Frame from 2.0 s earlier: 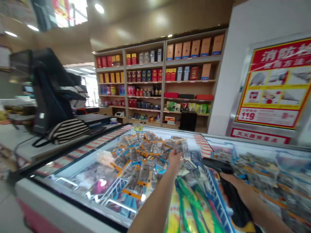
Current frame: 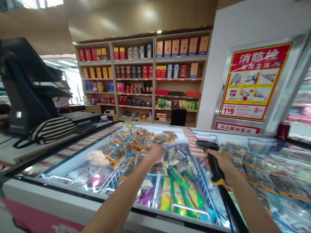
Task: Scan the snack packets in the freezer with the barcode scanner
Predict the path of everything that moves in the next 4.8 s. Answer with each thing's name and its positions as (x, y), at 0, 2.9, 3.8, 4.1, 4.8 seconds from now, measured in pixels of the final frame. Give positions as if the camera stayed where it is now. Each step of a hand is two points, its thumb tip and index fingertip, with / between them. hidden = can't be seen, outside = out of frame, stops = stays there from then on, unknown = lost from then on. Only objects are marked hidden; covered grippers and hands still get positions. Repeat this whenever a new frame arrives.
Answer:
black and yellow barcode scanner: (213, 161) (235, 162) (206, 170) (208, 171) (209, 169)
clear snack packet with blue trim: hidden (168, 147) (167, 144) (170, 142) (173, 141)
left hand: (163, 153)/(163, 151) (173, 148)/(173, 143) (168, 145)/(167, 142) (171, 146)/(168, 140) (172, 144)/(170, 140)
right hand: (207, 151)/(207, 157) (227, 153)/(228, 160) (199, 159)/(196, 163) (202, 160)/(200, 165) (203, 158)/(201, 163)

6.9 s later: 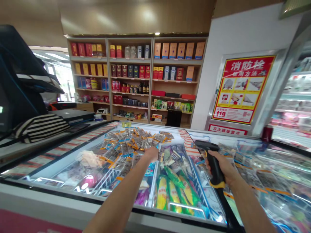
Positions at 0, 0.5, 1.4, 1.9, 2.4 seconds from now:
black and yellow barcode scanner: (213, 162) (208, 163) (200, 170) (216, 164) (252, 168)
clear snack packet with colored trim: hidden (165, 157) (163, 147) (168, 146) hidden
left hand: (158, 155)/(157, 152) (170, 156)/(167, 153) (162, 147)/(160, 142) (169, 147)/(167, 141) unknown
right hand: (207, 152)/(207, 158) (203, 154)/(202, 159) (193, 160)/(193, 166) (210, 155)/(210, 162) (244, 157)/(245, 163)

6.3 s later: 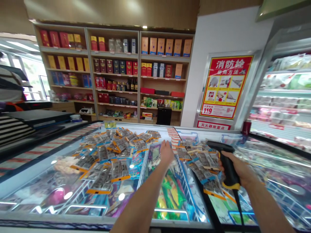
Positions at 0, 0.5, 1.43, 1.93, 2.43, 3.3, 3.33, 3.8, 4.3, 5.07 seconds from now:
black and yellow barcode scanner: (226, 163) (186, 161) (178, 168) (207, 159) (231, 163) (187, 163) (186, 163) (183, 162) (182, 166) (177, 166)
clear snack packet with orange trim: hidden (140, 153) (142, 147) (162, 148) (184, 150) hidden hidden hidden hidden hidden
clear snack packet with orange trim: (120, 169) (120, 169) (120, 169) (120, 169) (120, 169) (122, 170) (122, 170) (142, 156) (144, 148) (142, 143)
left hand: (169, 149)/(168, 141) (143, 152)/(144, 149) (142, 146)/(139, 141) (158, 146)/(157, 141) (184, 149)/(184, 146) (127, 162)/(129, 154) (125, 166)/(128, 157) (146, 156)/(145, 149) (143, 149)/(142, 142) (142, 145)/(141, 139)
right hand: (217, 153)/(218, 159) (182, 152)/(181, 157) (173, 158)/(172, 164) (201, 150)/(201, 156) (224, 153)/(226, 161) (181, 152)/(181, 158) (180, 152)/(180, 158) (178, 153)/(178, 158) (178, 156)/(177, 162) (174, 156)/(172, 163)

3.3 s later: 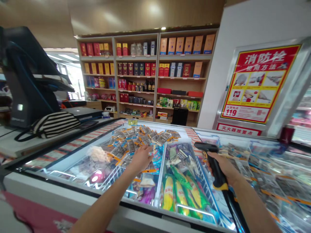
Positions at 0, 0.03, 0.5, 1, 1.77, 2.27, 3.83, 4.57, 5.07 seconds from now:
black and yellow barcode scanner: (214, 164) (213, 164) (209, 164) (208, 167) (204, 166) (250, 167) (201, 165) (200, 165) (244, 164)
clear snack packet with orange trim: (147, 163) (147, 163) (165, 153) (165, 146) (164, 141) hidden hidden hidden hidden
clear snack packet with orange trim: hidden hidden hidden hidden hidden (160, 154) (163, 146) (164, 141) (188, 146)
left hand: (152, 156)/(153, 149) (150, 159)/(152, 152) (168, 153)/(166, 146) (164, 146)/(163, 140) (163, 143)/(162, 137) unknown
right hand: (207, 153)/(206, 159) (206, 153)/(205, 159) (203, 154)/(203, 159) (203, 156)/(202, 162) (200, 156)/(197, 162) (241, 156)/(242, 162) (195, 154)/(194, 161) (195, 156)/(195, 162) (236, 153)/(236, 160)

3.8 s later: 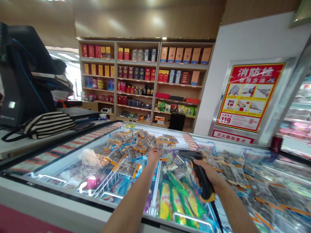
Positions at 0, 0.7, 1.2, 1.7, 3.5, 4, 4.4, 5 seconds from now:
black and yellow barcode scanner: (199, 172) (199, 172) (241, 172) (266, 181) (199, 174) (221, 171) (262, 180) (254, 177)
clear snack packet with orange trim: (162, 151) (163, 145) (186, 152) (212, 159) hidden hidden hidden hidden
clear snack packet with orange trim: hidden hidden hidden hidden (164, 146) (171, 145) (188, 151) (210, 159)
right hand: (194, 161)/(193, 167) (194, 162)/(194, 169) (232, 160)/(233, 167) (254, 168)/(257, 175) (195, 163)/(194, 169) (214, 161)/(216, 169) (252, 169)/(255, 178) (245, 166)/(246, 173)

